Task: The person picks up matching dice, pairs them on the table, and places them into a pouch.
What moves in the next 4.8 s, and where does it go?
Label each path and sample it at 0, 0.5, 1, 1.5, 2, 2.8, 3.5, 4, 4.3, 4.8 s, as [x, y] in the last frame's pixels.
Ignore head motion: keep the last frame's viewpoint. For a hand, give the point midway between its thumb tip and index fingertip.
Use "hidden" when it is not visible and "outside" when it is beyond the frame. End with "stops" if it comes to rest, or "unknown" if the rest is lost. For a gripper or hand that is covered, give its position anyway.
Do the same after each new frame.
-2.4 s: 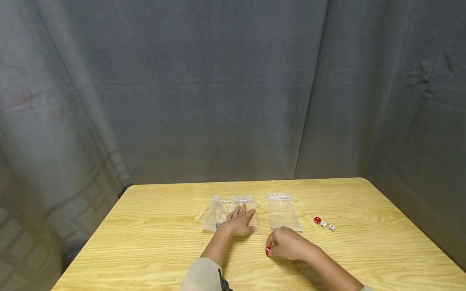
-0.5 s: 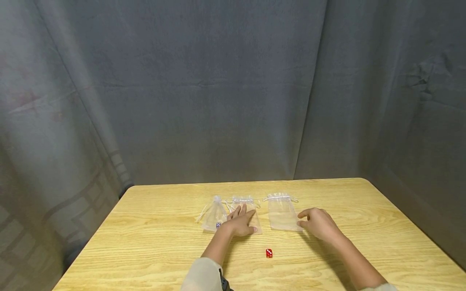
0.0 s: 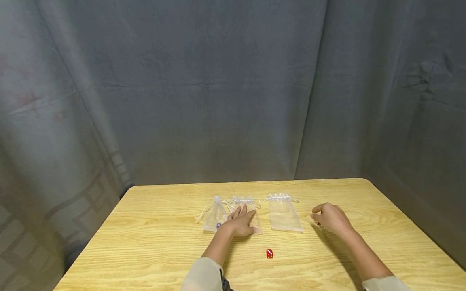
red die: [318, 223] [318, 223] [317, 222] [314, 218] [308, 218] [288, 229] [277, 244] [277, 252] stops
right hand: [317, 217] [323, 221] [322, 224] [317, 223] [311, 224] [290, 236] [279, 253] [280, 260] stops

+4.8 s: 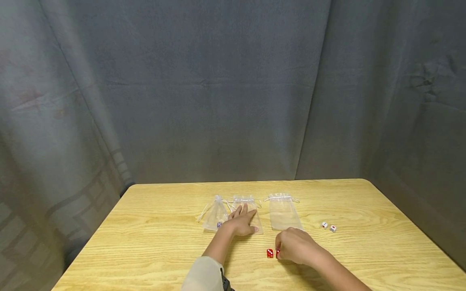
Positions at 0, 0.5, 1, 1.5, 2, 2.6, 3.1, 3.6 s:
sheer white drawstring pouch: [250, 214] [250, 214] [248, 210] [254, 207] [258, 199] [264, 205] [268, 212] [269, 216]
right hand: [282, 260] [282, 256] [283, 251] [283, 246] [280, 228] [284, 212] stops

